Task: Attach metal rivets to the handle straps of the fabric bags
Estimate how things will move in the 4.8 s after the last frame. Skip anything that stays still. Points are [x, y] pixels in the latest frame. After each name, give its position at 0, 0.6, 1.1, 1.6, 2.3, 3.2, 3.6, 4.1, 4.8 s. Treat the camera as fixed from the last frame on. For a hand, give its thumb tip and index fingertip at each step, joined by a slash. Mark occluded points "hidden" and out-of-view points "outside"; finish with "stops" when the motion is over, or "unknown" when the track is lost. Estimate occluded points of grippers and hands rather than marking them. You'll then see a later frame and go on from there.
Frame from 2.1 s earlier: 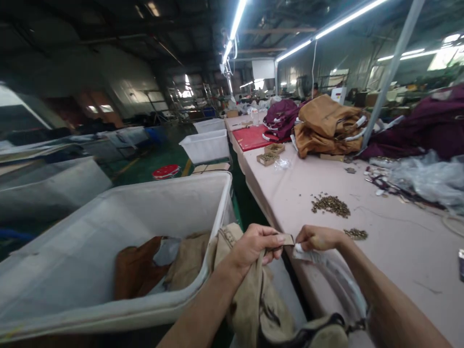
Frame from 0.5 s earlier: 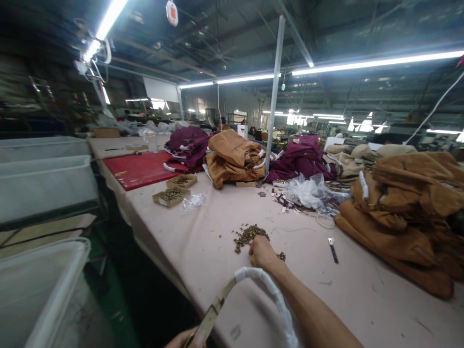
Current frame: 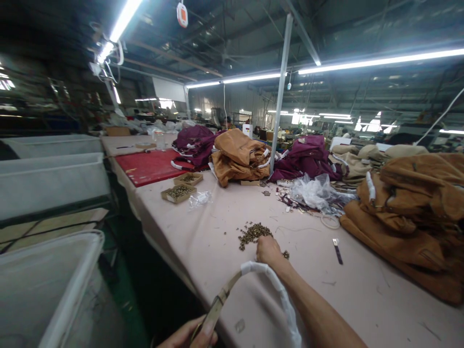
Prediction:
small brass rivet: hidden [263, 252] [215, 315] [200, 316] [214, 317] [215, 317] [216, 319] hidden hidden
right hand: [254, 252]/[257, 247] [267, 258]/[268, 258] [222, 333]/[216, 335] [215, 324]/[206, 330] [225, 331]/[224, 333] [222, 325]/[225, 326] [229, 321]/[217, 322] [223, 324]/[214, 332] [248, 273]/[243, 266]

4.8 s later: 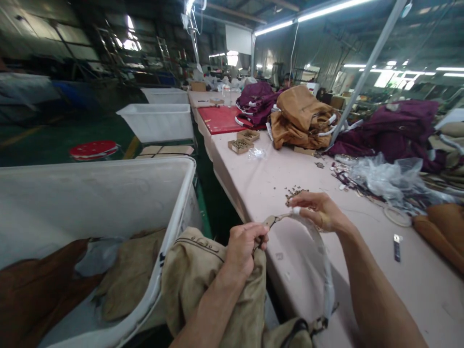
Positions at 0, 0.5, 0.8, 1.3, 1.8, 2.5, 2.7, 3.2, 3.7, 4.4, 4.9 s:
beige fabric bag with wrapped handle: [221, 295] [227, 286] [223, 287] [225, 311] [223, 300] [223, 293] [220, 301] [224, 313] [217, 320] [222, 324] [224, 328]
small brass rivet cap: hidden hidden hidden hidden hidden hidden [334, 221] [326, 208] [278, 246] [280, 247] [284, 248]
left hand: [269, 228]/[268, 236] [276, 228]/[274, 236] [273, 228]/[273, 236] [286, 244]/[287, 248] [283, 240]/[284, 247] [282, 239]/[283, 245] [281, 243]/[283, 249] [284, 253]/[285, 254] [280, 255]/[281, 261] [283, 257]/[284, 259] [286, 261]/[286, 255]
right hand: [298, 211]/[293, 205] [331, 217]/[336, 220] [329, 221]/[335, 224] unknown

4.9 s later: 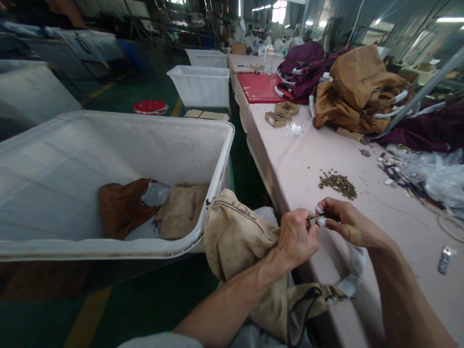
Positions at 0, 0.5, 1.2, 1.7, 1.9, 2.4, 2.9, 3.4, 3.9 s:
beige fabric bag with wrapped handle: [254, 261] [254, 260] [254, 262] [268, 259] [272, 262] [267, 257] [268, 257] [274, 257] [269, 242]
left hand: [316, 228]/[317, 223] [316, 226]/[317, 222] [305, 205]/[299, 201] [301, 194]/[295, 172] [327, 203]/[340, 184] [274, 168]/[273, 164] [297, 220]/[302, 218] [303, 227]/[300, 226] [312, 226]/[308, 229]
right hand: [321, 222]/[320, 216] [318, 221]/[319, 212] [346, 231]/[344, 215] [342, 215]/[348, 220] [337, 214]/[336, 215] [305, 230]/[305, 228] [306, 225]/[303, 229] [321, 232]/[309, 234] [360, 202]/[354, 200]

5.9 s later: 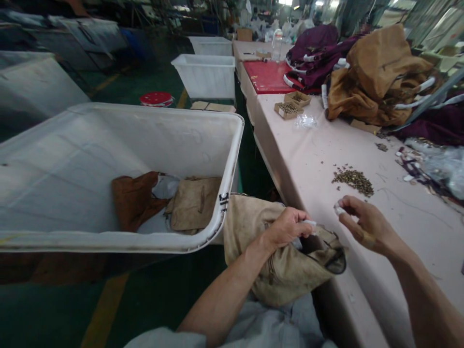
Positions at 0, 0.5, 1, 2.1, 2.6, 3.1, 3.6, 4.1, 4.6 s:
small brass rivet: [336, 205] [326, 232] [317, 234] hidden hidden hidden hidden hidden hidden
left hand: [318, 231]/[315, 233] [323, 241]/[322, 228] [321, 243]/[320, 233] [315, 241]/[319, 237] [311, 245]/[310, 242] [311, 248]/[313, 246] [315, 246]/[322, 239] stops
right hand: [339, 213]/[339, 215] [334, 242]/[332, 240] [323, 244]/[318, 239] [325, 241]/[326, 241] [325, 248]/[319, 245] [321, 249]/[320, 250] [325, 252]/[324, 253] [324, 251]/[322, 254] [325, 251]/[322, 249]

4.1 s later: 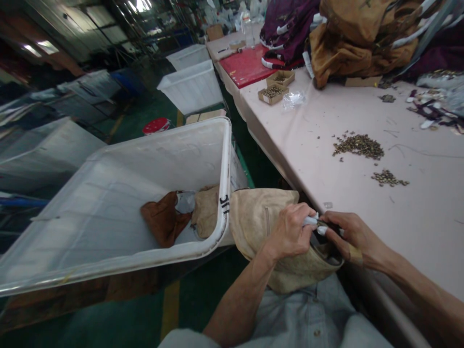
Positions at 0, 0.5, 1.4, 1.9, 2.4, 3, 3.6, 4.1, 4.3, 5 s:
left hand: [314, 228]/[317, 222] [313, 229]/[318, 222] [303, 231]/[306, 231] [304, 232]/[309, 230] [306, 238]/[307, 234] [306, 240]/[307, 237] [307, 239]/[311, 234] [304, 237]/[309, 233] [305, 237]/[309, 233] [309, 222]/[309, 218]
right hand: [324, 231]/[323, 234] [325, 231]/[321, 230] [321, 238]/[319, 233] [321, 237]/[317, 232] [322, 239]/[315, 234] [323, 240]/[314, 233] [323, 242]/[314, 233] [322, 240]/[312, 231] [323, 240]/[311, 231] [330, 235]/[327, 223]

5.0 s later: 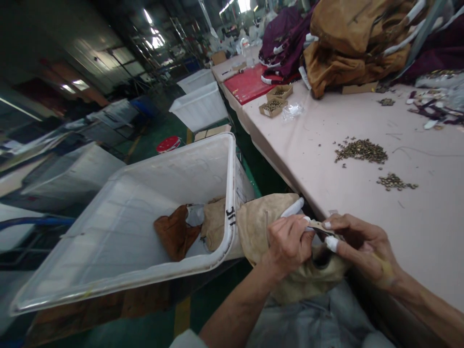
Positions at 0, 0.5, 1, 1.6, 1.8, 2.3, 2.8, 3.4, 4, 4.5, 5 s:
beige fabric bag with wrapped handle: [290, 253] [301, 297] [329, 337] [328, 258] [314, 247] [304, 239] [310, 254] [313, 264] [315, 270] [316, 268] [312, 269]
small brass rivet cap: hidden hidden hidden hidden hidden hidden hidden [365, 173] [336, 224] [338, 224] [334, 221]
left hand: [312, 231]/[312, 227] [310, 217]/[319, 212] [342, 272]/[345, 245] [342, 226]/[342, 229] [339, 219]/[338, 224] [328, 213]/[327, 218] [330, 220]/[332, 222] [334, 229]/[336, 229] [334, 233]/[335, 236] [336, 236]/[337, 234] [335, 236]/[332, 223]
right hand: [334, 243]/[329, 232] [378, 249]/[356, 209] [381, 263]/[362, 233] [364, 217]/[354, 209] [360, 167]/[357, 165] [381, 154]/[380, 156] [378, 167]/[384, 169] [370, 178]/[372, 179] [347, 230]/[342, 232] [351, 231]/[346, 231] [340, 229]/[337, 225]

